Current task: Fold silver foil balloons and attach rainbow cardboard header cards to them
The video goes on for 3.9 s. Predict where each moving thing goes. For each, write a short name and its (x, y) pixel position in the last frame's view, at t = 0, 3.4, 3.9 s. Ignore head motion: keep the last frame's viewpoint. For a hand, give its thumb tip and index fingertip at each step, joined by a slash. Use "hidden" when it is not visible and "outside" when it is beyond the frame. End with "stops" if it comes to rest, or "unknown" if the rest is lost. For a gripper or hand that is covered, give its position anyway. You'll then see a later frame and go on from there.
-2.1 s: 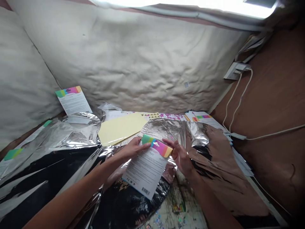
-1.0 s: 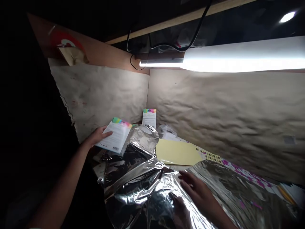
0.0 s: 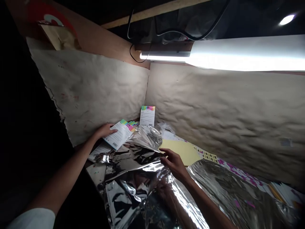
silver foil balloon: (160, 181) (189, 216) (181, 216)
left hand: (119, 131)/(117, 127) outside (142, 211)/(141, 191)
right hand: (160, 159)/(158, 151) (266, 202)/(270, 195) (177, 172)/(179, 178)

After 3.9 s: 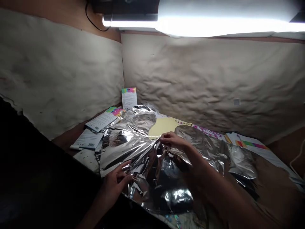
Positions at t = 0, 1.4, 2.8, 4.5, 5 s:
silver foil balloon: (164, 169) (197, 167) (211, 176) (260, 209) (180, 156)
left hand: (132, 173)/(130, 161) (178, 178)/(191, 168) outside (296, 177)/(276, 178) (156, 149)/(149, 150)
right hand: (158, 139)/(161, 144) outside unknown

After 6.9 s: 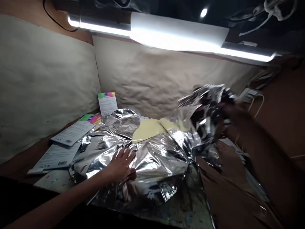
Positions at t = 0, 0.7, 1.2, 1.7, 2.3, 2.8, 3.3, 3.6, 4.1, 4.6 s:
silver foil balloon: (164, 149) (167, 159) (167, 187) (178, 149) (178, 156) (178, 154) (177, 154) (175, 134) (171, 161) (168, 160)
left hand: (133, 168)/(136, 153) (151, 163)/(160, 149) (146, 189)/(152, 192) (163, 146)/(160, 147) (167, 162)/(168, 148) (169, 161)/(166, 148) (167, 159)/(166, 144) (167, 128)/(165, 114) (156, 165)/(161, 165) (153, 169)/(149, 176)

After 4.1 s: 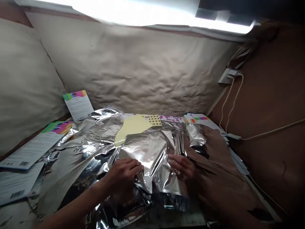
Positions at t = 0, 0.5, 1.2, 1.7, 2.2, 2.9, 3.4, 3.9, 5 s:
silver foil balloon: (155, 162) (153, 160) (153, 168) (154, 162) (154, 158) (152, 157) (153, 159) (156, 184) (154, 182)
left hand: (138, 170)/(144, 169) (136, 174)/(133, 182) (138, 169)/(144, 156) (141, 160)/(133, 162) (143, 152)/(142, 142) (150, 166)/(148, 149) (146, 164)/(149, 151) (147, 171)/(155, 159) (142, 204)/(150, 193)
right hand: (176, 169)/(168, 164) (169, 174)/(168, 173) (166, 181)/(162, 185) (173, 152)/(168, 158) (168, 153)/(169, 157) (156, 164)/(155, 149) (160, 158)/(159, 147) (176, 186)/(168, 180) (166, 196)/(161, 196)

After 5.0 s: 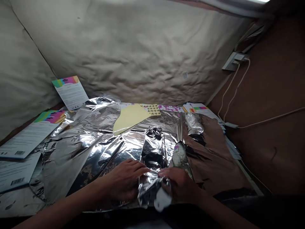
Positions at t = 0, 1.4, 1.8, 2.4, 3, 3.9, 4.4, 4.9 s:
silver foil balloon: (154, 167) (158, 180) (161, 163) (158, 158) (162, 161) (158, 158) (159, 160) (159, 160)
left hand: (142, 185)/(150, 176) (143, 228)/(158, 180) (153, 164)/(152, 170) (153, 154)/(149, 144) unknown
right hand: (165, 178)/(160, 178) (179, 202)/(165, 181) (170, 166)/(168, 165) (165, 159)/(172, 165) (167, 155)/(167, 143) (166, 156)/(167, 140) (179, 133)/(177, 125) (185, 110)/(188, 108)

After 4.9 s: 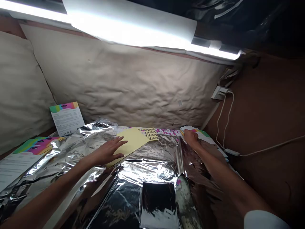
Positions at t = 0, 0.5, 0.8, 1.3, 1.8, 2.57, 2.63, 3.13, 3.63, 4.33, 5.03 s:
silver foil balloon: (159, 204) (159, 204) (159, 204) (159, 204) (159, 204) (159, 204) (159, 204) (159, 204) (168, 194) (181, 180) (171, 164)
white cardboard sleeve with rainbow header: (196, 133) (188, 132) (182, 114) (153, 167) (140, 155) (143, 151) (143, 152) (136, 155) (145, 167) (147, 171) (144, 159)
left hand: (124, 155)/(126, 142) (144, 158)/(147, 144) (144, 154)/(146, 138) (149, 166)/(149, 142) (140, 147)/(142, 143) (143, 170)/(149, 142) (142, 174)/(149, 143) (137, 172)/(144, 143) (140, 187)/(151, 151) (145, 194)/(156, 154) (145, 180)/(156, 150)
right hand: (182, 135)/(185, 133) (180, 128)/(182, 128) (185, 115)/(183, 113) (164, 154)/(164, 153) (157, 149)/(156, 145) (152, 155)/(149, 153) (152, 155)/(149, 153) (163, 201)/(161, 170) unknown

